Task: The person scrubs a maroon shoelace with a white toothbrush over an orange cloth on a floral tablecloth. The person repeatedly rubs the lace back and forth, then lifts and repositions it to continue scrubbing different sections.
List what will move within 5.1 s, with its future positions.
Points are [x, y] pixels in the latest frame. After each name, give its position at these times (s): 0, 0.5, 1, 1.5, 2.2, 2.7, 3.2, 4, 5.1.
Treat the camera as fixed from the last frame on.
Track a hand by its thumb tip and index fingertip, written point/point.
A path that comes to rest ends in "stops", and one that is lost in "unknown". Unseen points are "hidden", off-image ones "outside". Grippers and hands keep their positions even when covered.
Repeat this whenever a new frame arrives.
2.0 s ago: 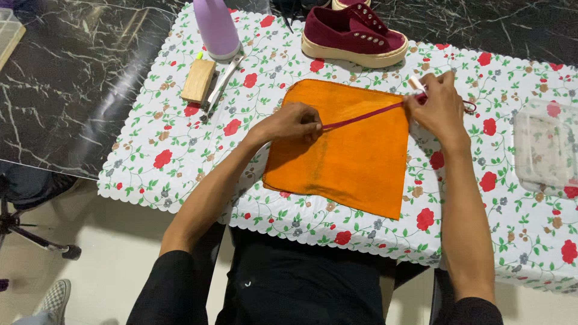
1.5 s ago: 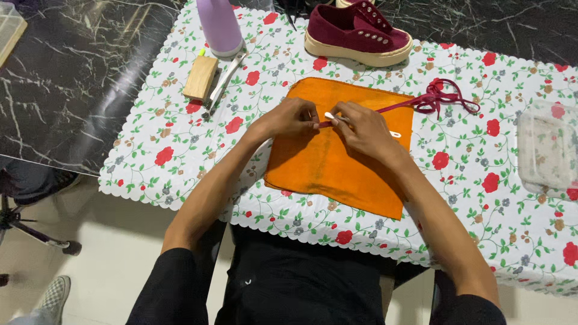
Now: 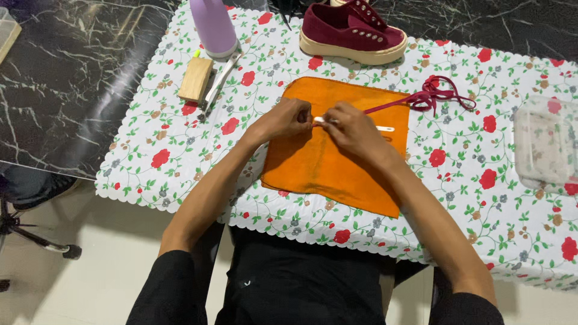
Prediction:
maroon shoelace: [402, 101] [402, 102] [401, 102] [402, 102] [403, 103] [417, 100] [421, 99] [370, 110] [374, 109]
white toothbrush: [354, 125] [364, 120] [357, 125] [352, 127] [375, 123] [393, 111] [396, 98] [417, 95] [424, 93]
right hand: [323, 125]/[326, 124] [333, 121]/[336, 120] [325, 124]/[328, 123] [324, 130]/[323, 126] [344, 119]/[346, 117] [361, 115]/[363, 113] [364, 110]/[367, 109] [382, 106]/[387, 104] [389, 103]/[395, 101]

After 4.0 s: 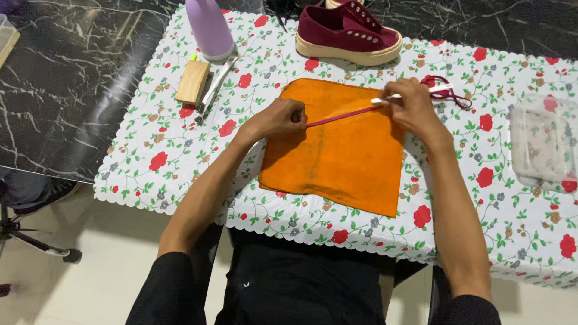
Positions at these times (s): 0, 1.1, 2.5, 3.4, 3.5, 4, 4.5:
maroon shoelace: [366, 110] [370, 109] [396, 100] [401, 96] [404, 96] [408, 97] [399, 99]
white toothbrush: [412, 94] [419, 92] [346, 127] [368, 116] [374, 113] [379, 112] [352, 124]
left hand: [300, 127]/[302, 125] [300, 127]/[301, 126] [304, 121]/[300, 123] [289, 115]/[287, 118] [289, 115]/[288, 117] [284, 107]/[286, 108] [316, 117]/[316, 107]
right hand: [377, 105]/[382, 104] [385, 103]/[390, 101] [332, 120]/[338, 116] [358, 107]/[359, 106] [365, 105]/[370, 102] [369, 104]/[376, 104] [340, 116]/[346, 115]

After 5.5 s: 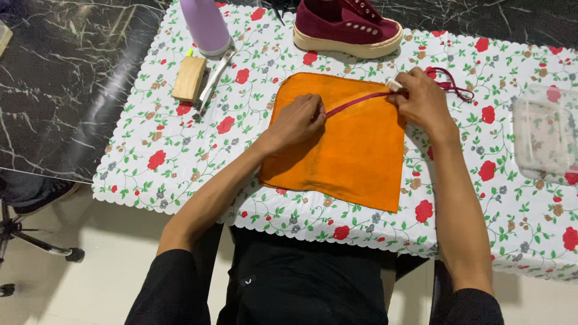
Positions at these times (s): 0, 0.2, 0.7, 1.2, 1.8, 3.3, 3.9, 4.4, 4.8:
maroon shoelace: [379, 95] [375, 98] [381, 96] [404, 93] [415, 91] [418, 93] [415, 93] [353, 100] [374, 95]
white toothbrush: [417, 97] [427, 99] [437, 93] [384, 105] [393, 101] [393, 99] [389, 100] [404, 97] [436, 101]
left hand: [324, 118]/[319, 115] [317, 113]/[319, 108] [289, 97]/[292, 100] [295, 97]/[294, 96] [301, 106]/[297, 103] [293, 115]/[293, 111] [286, 110]/[286, 106] [282, 111]/[282, 107] [290, 93]/[288, 90]
right hand: [392, 100]/[396, 89] [404, 100]/[398, 94] [409, 95]/[412, 94] [349, 99]/[347, 95] [360, 93]/[360, 96] [354, 95]/[360, 98] [354, 96]/[358, 99] [368, 94]/[372, 97] [397, 101]/[410, 89]

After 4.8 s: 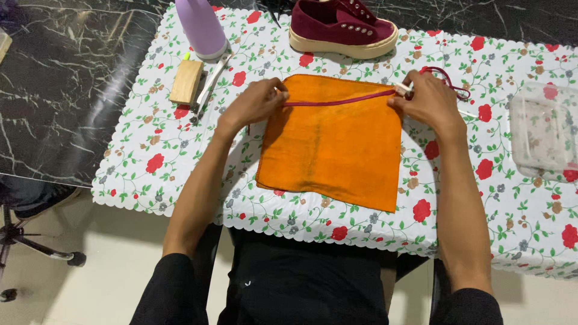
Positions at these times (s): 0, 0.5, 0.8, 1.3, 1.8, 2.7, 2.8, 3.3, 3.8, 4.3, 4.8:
maroon shoelace: [370, 97] [374, 89] [371, 103] [379, 101] [365, 91] [359, 103] [358, 103] [371, 100] [367, 101] [368, 102] [374, 99]
white toothbrush: [432, 101] [426, 90] [423, 86] [417, 81] [431, 88] [444, 88] [417, 88] [329, 115] [319, 119] [304, 124] [317, 123]
left hand: [286, 95]/[285, 93] [295, 111]/[289, 111] [297, 111]/[294, 94] [358, 109]/[362, 105] [321, 90]/[319, 99] [285, 110]/[272, 118] [285, 111]/[275, 120] [279, 112]/[277, 117] [279, 110]/[277, 115] [280, 114]/[278, 119] [285, 116]/[280, 120]
right hand: [393, 102]/[406, 89] [414, 90]/[408, 83] [403, 86]/[402, 84] [393, 80]/[390, 81] [403, 89]/[409, 97] [404, 78]/[421, 59] [394, 72]/[391, 72] [297, 114]/[297, 109] [292, 111]/[292, 110] [292, 116]/[290, 109] [307, 114]/[303, 105]

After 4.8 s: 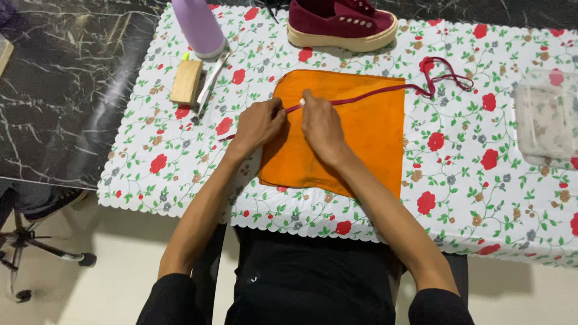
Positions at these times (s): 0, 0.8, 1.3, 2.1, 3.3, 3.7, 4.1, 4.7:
maroon shoelace: [375, 92] [376, 91] [377, 92] [379, 92] [398, 88] [394, 86] [396, 85] [331, 94]
white toothbrush: [317, 118] [343, 113] [335, 113] [340, 112] [374, 98] [370, 97] [368, 89] [380, 85]
right hand: [307, 109]/[302, 100] [318, 102]/[318, 96] [309, 108]/[305, 98] [312, 104]/[310, 101] [346, 95]/[343, 89] [340, 94]/[337, 89] [339, 93]/[338, 87] [346, 90]/[345, 89]

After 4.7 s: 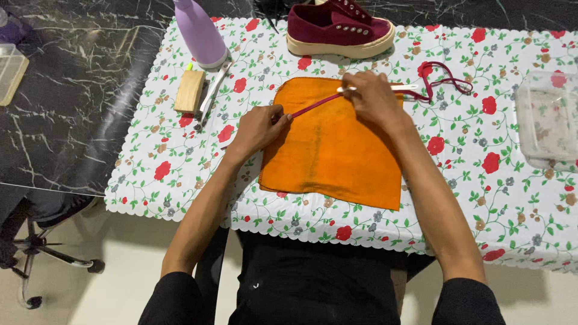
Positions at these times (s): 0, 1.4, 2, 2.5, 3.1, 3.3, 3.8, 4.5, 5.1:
maroon shoelace: [329, 98] [322, 102] [385, 89] [334, 95] [350, 89] [351, 89] [349, 91] [348, 106] [329, 109]
white toothbrush: [377, 88] [368, 93] [362, 93] [385, 88] [406, 86] [403, 84] [402, 89] [421, 93] [370, 95]
left hand: [286, 118]/[279, 125] [288, 118]/[280, 126] [287, 117]/[280, 125] [284, 116]/[276, 125] [274, 115]/[263, 124] [278, 110]/[274, 103] [331, 98]/[326, 100] [300, 111]/[297, 114] [302, 111]/[297, 114]
right hand: [343, 94]/[342, 93] [335, 100]/[337, 96] [327, 100]/[326, 99] [351, 90]/[352, 91] [367, 85]/[373, 85] [368, 83]/[378, 75] [386, 88]/[378, 82] [399, 99]/[397, 100] [343, 101]/[338, 96]

